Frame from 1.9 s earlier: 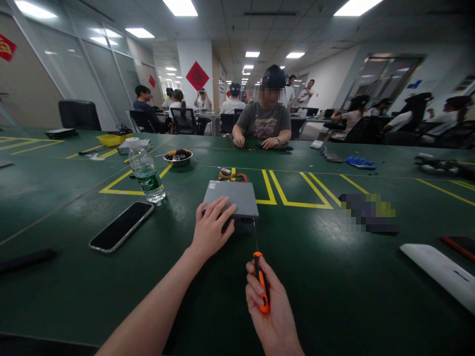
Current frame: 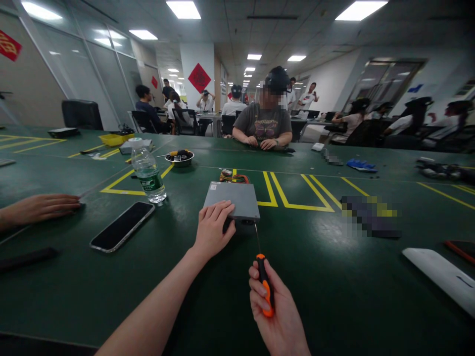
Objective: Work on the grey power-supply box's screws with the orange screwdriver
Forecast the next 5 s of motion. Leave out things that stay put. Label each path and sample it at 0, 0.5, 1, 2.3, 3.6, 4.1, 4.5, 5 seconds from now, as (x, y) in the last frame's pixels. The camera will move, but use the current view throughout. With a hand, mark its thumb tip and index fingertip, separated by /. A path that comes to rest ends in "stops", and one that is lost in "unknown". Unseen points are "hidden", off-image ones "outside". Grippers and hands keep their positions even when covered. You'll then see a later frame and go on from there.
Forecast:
orange and black screwdriver: (263, 274) (249, 272) stops
right hand: (264, 264)/(257, 263) (250, 260)/(241, 263) (246, 260)/(244, 262) (247, 260)/(238, 260) (248, 260)/(240, 260) stops

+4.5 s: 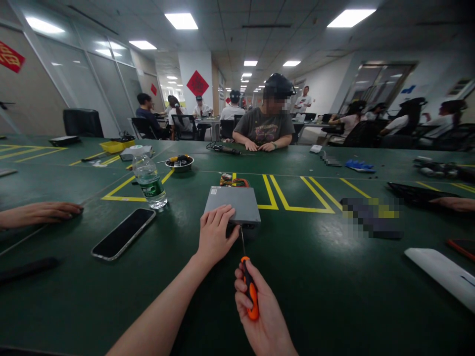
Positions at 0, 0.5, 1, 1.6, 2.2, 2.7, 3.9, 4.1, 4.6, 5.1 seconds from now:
orange and black screwdriver: (248, 276) (249, 276) (246, 277) (250, 277) (256, 280) (267, 279) (265, 279) stops
right hand: (250, 263)/(242, 263) (251, 261)/(243, 263) (248, 262)/(240, 262) (250, 262)/(242, 263) (256, 265)/(247, 267) (266, 265)/(259, 266) (265, 269)/(259, 266) stops

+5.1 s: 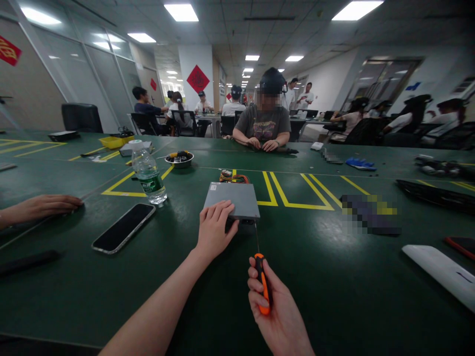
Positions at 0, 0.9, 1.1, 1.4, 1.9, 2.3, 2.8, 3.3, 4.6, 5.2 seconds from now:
orange and black screwdriver: (261, 273) (264, 274) (266, 274) (266, 275) (267, 273) (267, 272) (266, 273) (266, 273) (250, 272) (249, 271)
right hand: (264, 264)/(255, 260) (265, 261)/(257, 261) (263, 263)/(259, 263) (265, 264)/(258, 263) (268, 263)/(264, 263) (267, 263)/(262, 263) (264, 263)/(258, 261) (265, 261)/(257, 260) (252, 259)/(240, 261) (250, 261)/(242, 262)

